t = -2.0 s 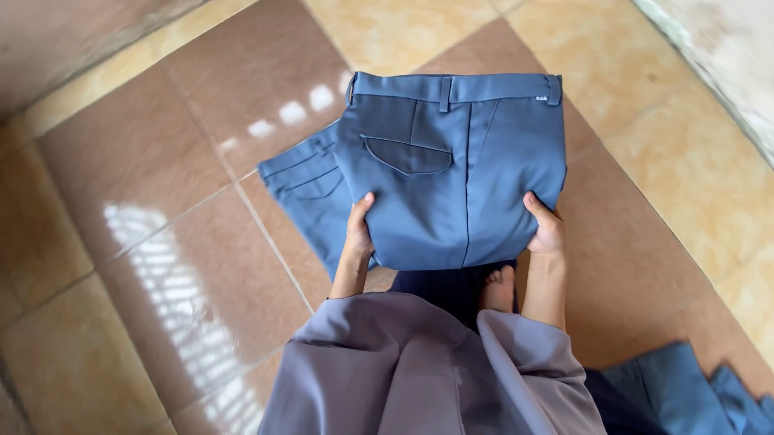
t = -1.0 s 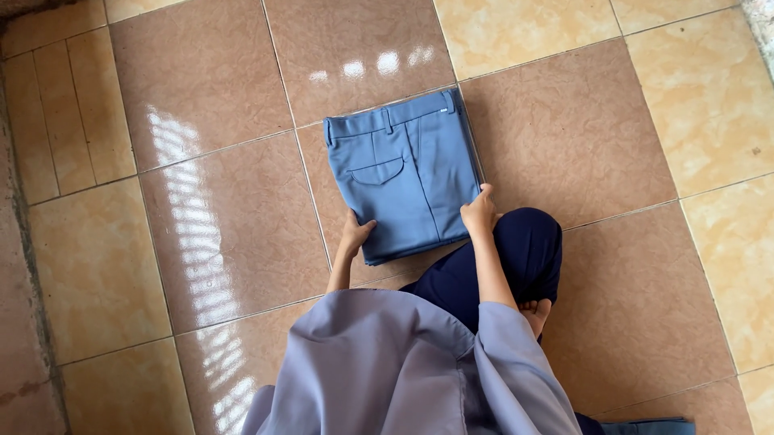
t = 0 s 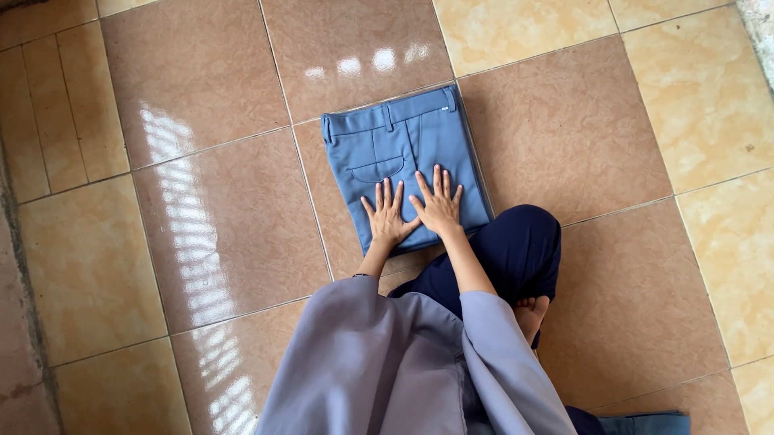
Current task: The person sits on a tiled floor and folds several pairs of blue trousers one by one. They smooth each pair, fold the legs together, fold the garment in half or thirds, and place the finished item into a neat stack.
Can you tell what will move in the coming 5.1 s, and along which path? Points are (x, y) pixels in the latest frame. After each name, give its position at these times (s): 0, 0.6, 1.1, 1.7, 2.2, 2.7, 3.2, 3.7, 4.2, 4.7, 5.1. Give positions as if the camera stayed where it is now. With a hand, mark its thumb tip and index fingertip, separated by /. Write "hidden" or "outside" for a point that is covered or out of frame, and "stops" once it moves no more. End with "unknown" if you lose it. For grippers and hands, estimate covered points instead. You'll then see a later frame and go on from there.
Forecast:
left hand: (422, 218)/(401, 183) (491, 236)/(487, 196) (455, 194)/(440, 167) (475, 170)/(459, 141) (636, 260)/(636, 223) (713, 406)/(732, 372) outside/(680, 423) outside/(681, 427) outside outside/(655, 417) outside/(720, 434)
right hand: (410, 195)/(417, 172) (493, 215)/(508, 194) (479, 196)/(502, 170) (503, 176)/(527, 149) (644, 274)/(688, 270) (707, 417)/outside (629, 432)/outside outside outside outside outside

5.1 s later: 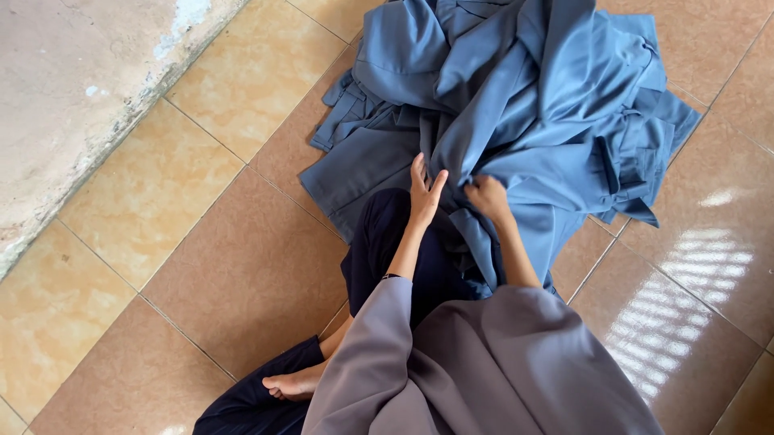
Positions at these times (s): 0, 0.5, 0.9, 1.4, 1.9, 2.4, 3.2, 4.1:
blue trousers: (502, 103) (469, 133) (481, 133) (473, 141) (458, 159) (429, 166) (210, 263) (225, 263)
left hand: (446, 171)/(419, 154) (357, 159)/(364, 154) (418, 154)/(396, 138) (404, 178)/(397, 160) (390, 182)/(388, 173) (378, 182)/(375, 177) (186, 323)/(135, 356) (279, 291)/(275, 285)
right hand: (466, 187)/(472, 189) (474, 192)/(521, 129) (498, 157)/(497, 164) (438, 192)/(451, 158) (462, 164)/(466, 153) (462, 161)/(459, 162) (234, 231)/(230, 226) (296, 248)/(306, 247)

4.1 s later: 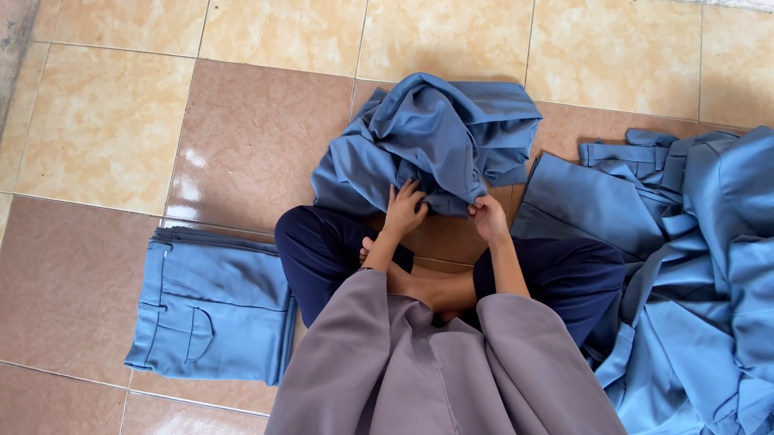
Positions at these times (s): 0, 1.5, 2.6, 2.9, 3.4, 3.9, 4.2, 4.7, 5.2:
blue trousers: (423, 143) (421, 151) (439, 145) (439, 145) (438, 148) (437, 137) (435, 142) (419, 116) (402, 122)
left hand: (427, 204)/(427, 196) (412, 230)/(416, 203) (388, 165)/(358, 157) (393, 184)/(352, 180) (370, 169)/(373, 175) (401, 109)/(401, 115) (411, 119)/(397, 83) (380, 73)/(364, 36) (333, 72)/(312, 51)
right hand: (476, 197)/(482, 205) (511, 189)/(509, 183) (506, 173)/(496, 173) (491, 172)/(499, 169) (479, 151)/(483, 140) (429, 155)/(430, 130) (411, 167)/(412, 142) (422, 169)/(439, 161) (434, 199)/(434, 201)

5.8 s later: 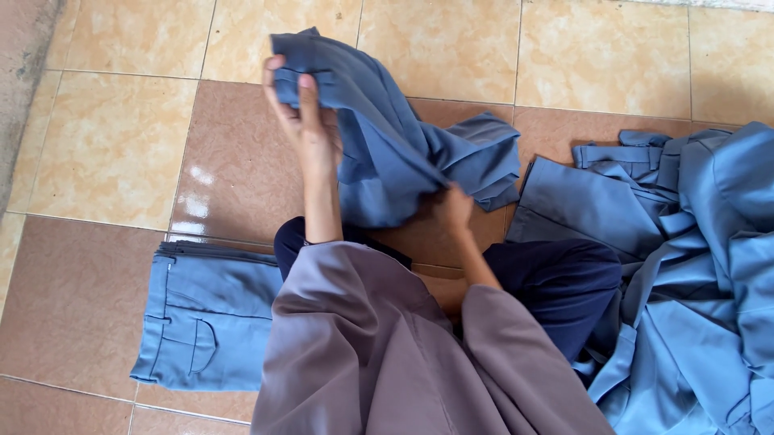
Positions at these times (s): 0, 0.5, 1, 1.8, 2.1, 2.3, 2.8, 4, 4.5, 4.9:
blue trousers: (387, 133) (484, 81) (450, 153) (447, 147) (442, 133) (422, 131) (403, 154) (399, 168) (397, 163) (390, 162)
left hand: (307, 79)/(282, 61) (259, 89)/(243, 76) (339, 172)/(324, 161) (404, 189)/(403, 188) (400, 139)/(398, 138) (391, 115)/(389, 115) (375, 134)/(378, 138) (375, 171)/(398, 177) (370, 152)/(391, 158) (351, 145)/(374, 150)
right hand: (442, 202)/(443, 191) (615, 120)/(673, 95) (479, 205)/(485, 203) (473, 198)/(481, 199) (460, 178)/(467, 171) (485, 142)/(480, 138) (494, 173)/(494, 174) (407, 210)/(408, 211) (403, 195)/(392, 179) (390, 206)/(380, 189)

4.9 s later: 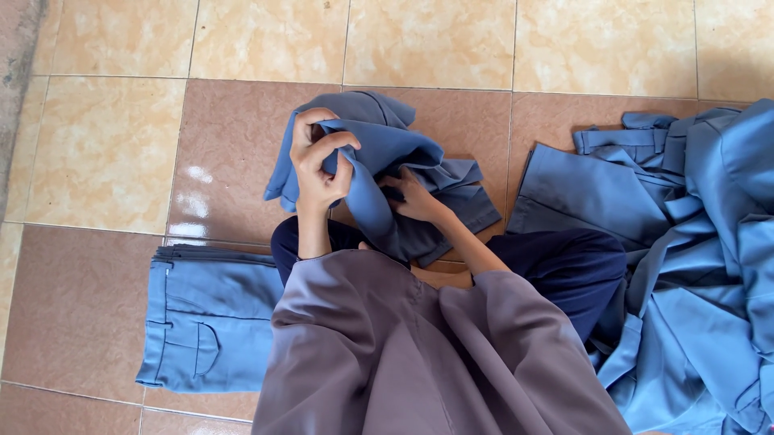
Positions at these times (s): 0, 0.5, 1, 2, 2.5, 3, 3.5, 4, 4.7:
blue trousers: (381, 157) (386, 161) (383, 161) (374, 170) (423, 133) (424, 143) (422, 155) (420, 147) (411, 147)
left hand: (335, 143)/(359, 147) (365, 158)/(386, 162) (347, 157)/(368, 156) (286, 98)/(290, 91) (272, 92)/(274, 82) (295, 111)/(283, 114) (293, 117)/(286, 119) (289, 125)/(284, 127) (277, 126)/(271, 130)
right hand: (385, 201)/(374, 184) (391, 202)/(375, 184) (394, 199)/(392, 179) (470, 219)/(473, 213) (581, 108)/(581, 106) (528, 180)/(536, 183) (528, 193)/(524, 190) (522, 141)/(522, 135) (514, 180)/(513, 175)

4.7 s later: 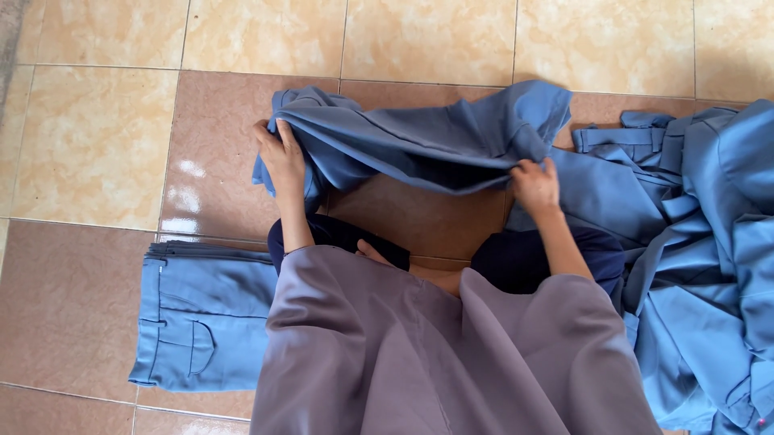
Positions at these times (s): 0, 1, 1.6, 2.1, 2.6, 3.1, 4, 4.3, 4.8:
blue trousers: (411, 143) (447, 115) (443, 135) (439, 137) (384, 139) (374, 135) (341, 133) stops
left hand: (276, 120)/(269, 123) (275, 102)/(259, 72) (305, 183)/(306, 183) (361, 196)/(341, 158) (323, 197)/(305, 156) (365, 188)/(361, 161) (397, 188)/(381, 174) (398, 190)/(388, 175) (389, 200)/(388, 188)
right hand: (513, 177)/(513, 172) (674, 76)/(665, 86) (561, 189)/(561, 188) (551, 204)/(552, 190) (516, 197)/(513, 191) (516, 197)/(541, 193) (385, 192)/(378, 182) (444, 178)/(438, 163) (509, 176)/(526, 168)

